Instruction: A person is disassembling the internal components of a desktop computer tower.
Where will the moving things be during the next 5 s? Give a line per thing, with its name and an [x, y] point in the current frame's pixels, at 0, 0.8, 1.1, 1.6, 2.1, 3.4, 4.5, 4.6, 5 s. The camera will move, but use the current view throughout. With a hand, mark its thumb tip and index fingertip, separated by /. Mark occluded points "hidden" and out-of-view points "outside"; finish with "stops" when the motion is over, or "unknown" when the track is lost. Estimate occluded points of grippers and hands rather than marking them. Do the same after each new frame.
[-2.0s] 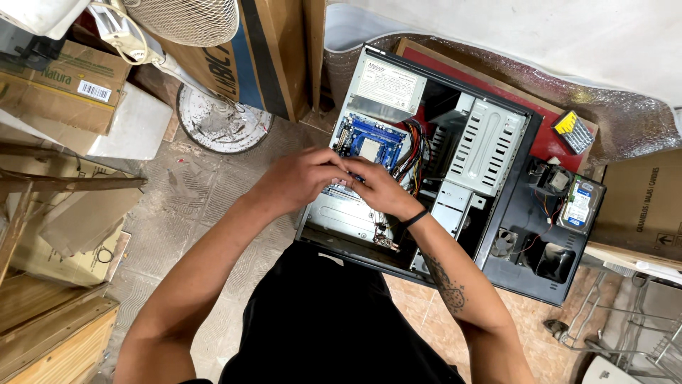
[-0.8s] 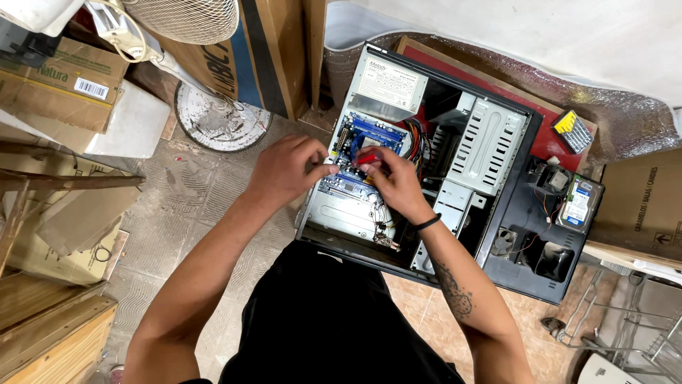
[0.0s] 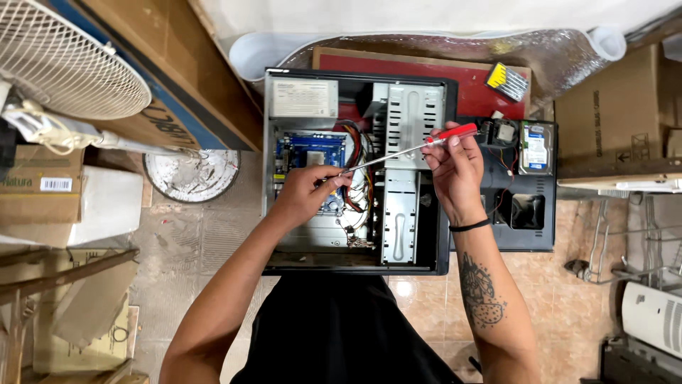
red-handled screwdriver: [426, 143] [508, 141] [499, 141] [493, 132] [468, 148] hidden hidden hidden hidden
bundle of multicolored power cables: [359, 171] [359, 171] [359, 171] [359, 171] [359, 171] [359, 171] [360, 160] [359, 161] [353, 146]
left hand: [342, 180]/[350, 171] [485, 143]/[476, 141] [478, 136]/[468, 138] [483, 129]/[475, 131] [394, 142]/[394, 139] [249, 200]/[249, 191] [270, 172]/[267, 157] [270, 172]/[267, 157] [251, 171]/[264, 165]
right hand: [454, 139]/[448, 126] [493, 142]/[496, 136] [485, 141]/[485, 138] [478, 134]/[477, 128] [465, 156]/[459, 144] [456, 142]/[461, 129] [361, 201]/[366, 210] [359, 200]/[367, 208] [350, 171]/[354, 167]

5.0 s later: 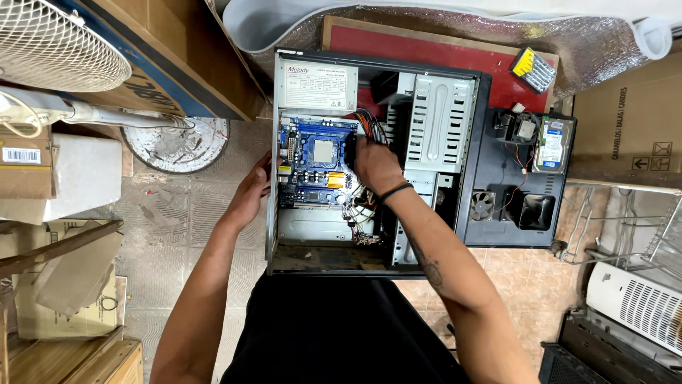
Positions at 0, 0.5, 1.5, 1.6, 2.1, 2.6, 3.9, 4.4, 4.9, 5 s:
blue motherboard: [318, 162] [314, 161] [314, 162] [315, 162] [313, 162] [314, 162] [323, 164] [326, 162] [334, 165] [338, 166]
bundle of multicolored power cables: [371, 134] [362, 187] stops
left hand: [261, 163]/[271, 151] [269, 161]/[270, 153] [274, 167]/[279, 161] [274, 165]/[279, 160] [272, 163]/[276, 158] [271, 164]/[276, 160] [276, 163]/[281, 157] [268, 162]/[271, 150] [304, 184]/[278, 148] [311, 180]/[281, 143]
right hand: [361, 157]/[365, 151] [352, 123]/[358, 129] [352, 126]/[361, 129] [351, 124]/[359, 128] [354, 125]/[357, 133] [355, 124]/[362, 129] [346, 122]/[360, 122] [366, 124]/[361, 117] [383, 124]/[379, 114] [388, 117]/[385, 106]

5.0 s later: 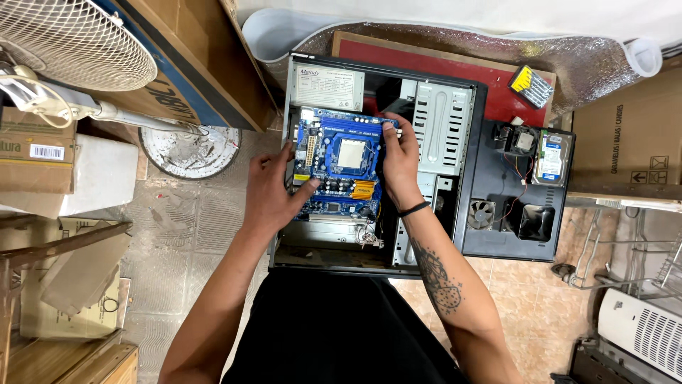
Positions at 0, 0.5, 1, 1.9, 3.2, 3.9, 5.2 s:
blue motherboard: [340, 165] [335, 114] [384, 126] [543, 197] [533, 214] [535, 216] [545, 217]
left hand: [315, 178]/[288, 143] [292, 139]/[271, 100] [351, 153]/[320, 115] [526, 220]/[504, 190] [520, 230]/[507, 209] [523, 236]/[510, 215] [381, 193]/[383, 183]
right hand: [390, 125]/[387, 115] [403, 95]/[401, 64] [438, 160]/[445, 132] [568, 213]/[578, 195] [557, 221]/[559, 212] [558, 221]/[557, 211] [467, 193]/[468, 180]

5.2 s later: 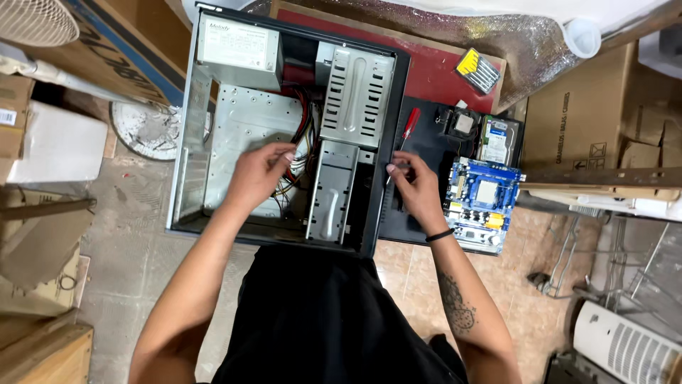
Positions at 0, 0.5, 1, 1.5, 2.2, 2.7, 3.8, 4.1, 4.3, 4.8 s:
metal card reader with cable: [365, 157] [364, 162] [306, 150] [272, 151] [266, 109] [228, 116] outside [290, 101] [303, 110] [350, 101]
left hand: [291, 156]/[296, 148] [326, 165]/[336, 157] [309, 159]/[305, 155] [256, 146]/[261, 139] [223, 82]/[252, 92] [202, 72]/[243, 66] outside [275, 55]/[284, 59] [283, 54]/[300, 62] [325, 52]/[338, 56]
right hand: [391, 168]/[395, 155] [392, 164]/[396, 158] [386, 156]/[388, 141] [389, 156]/[401, 143] [290, 136]/[290, 102] [316, 101]/[305, 92] [289, 120]/[289, 111] [325, 68]/[327, 63] [352, 76]/[340, 67] [375, 154]/[369, 129]

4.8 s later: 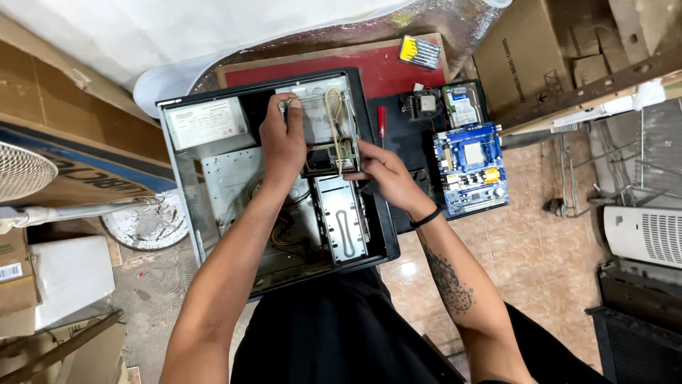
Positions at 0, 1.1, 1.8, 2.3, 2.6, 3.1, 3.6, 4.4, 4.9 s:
metal card reader with cable: [325, 132] [465, 80] [396, 116] [454, 82] [463, 98] [464, 97] [455, 104] [468, 96] [468, 96]
left hand: [289, 103]/[300, 100] [338, 142]/[324, 122] [340, 140]/[328, 121] [326, 142]/[317, 124] [331, 141]/[323, 123] [342, 137]/[334, 120] [346, 138]/[336, 119] [326, 149]/[323, 138] [243, 170]/[240, 161]
right hand: [364, 166]/[350, 146] [482, 84]/[477, 94] [418, 122]/[421, 115] [474, 89]/[468, 93] [483, 96]/[476, 104] [476, 99]/[481, 99] [471, 107]/[475, 103] [427, 87]/[420, 80] [353, 134]/[346, 130]

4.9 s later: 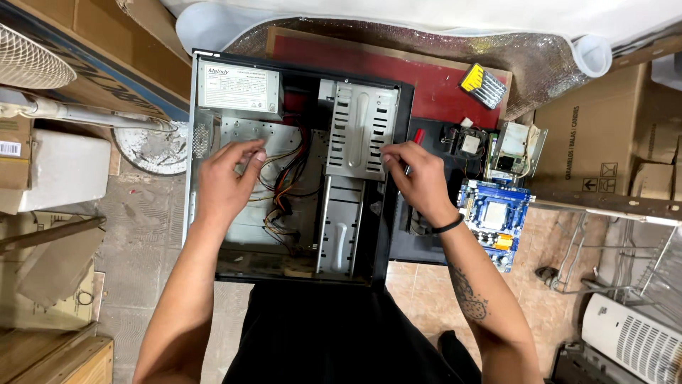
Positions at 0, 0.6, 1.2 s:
red-handled screwdriver: [417, 141] [417, 141] [430, 134]
left hand: [262, 154]/[263, 144] [266, 158]/[269, 148] [240, 147]/[242, 139]
right hand: [387, 156]/[380, 150] [415, 172]/[421, 167] [421, 144]/[433, 140]

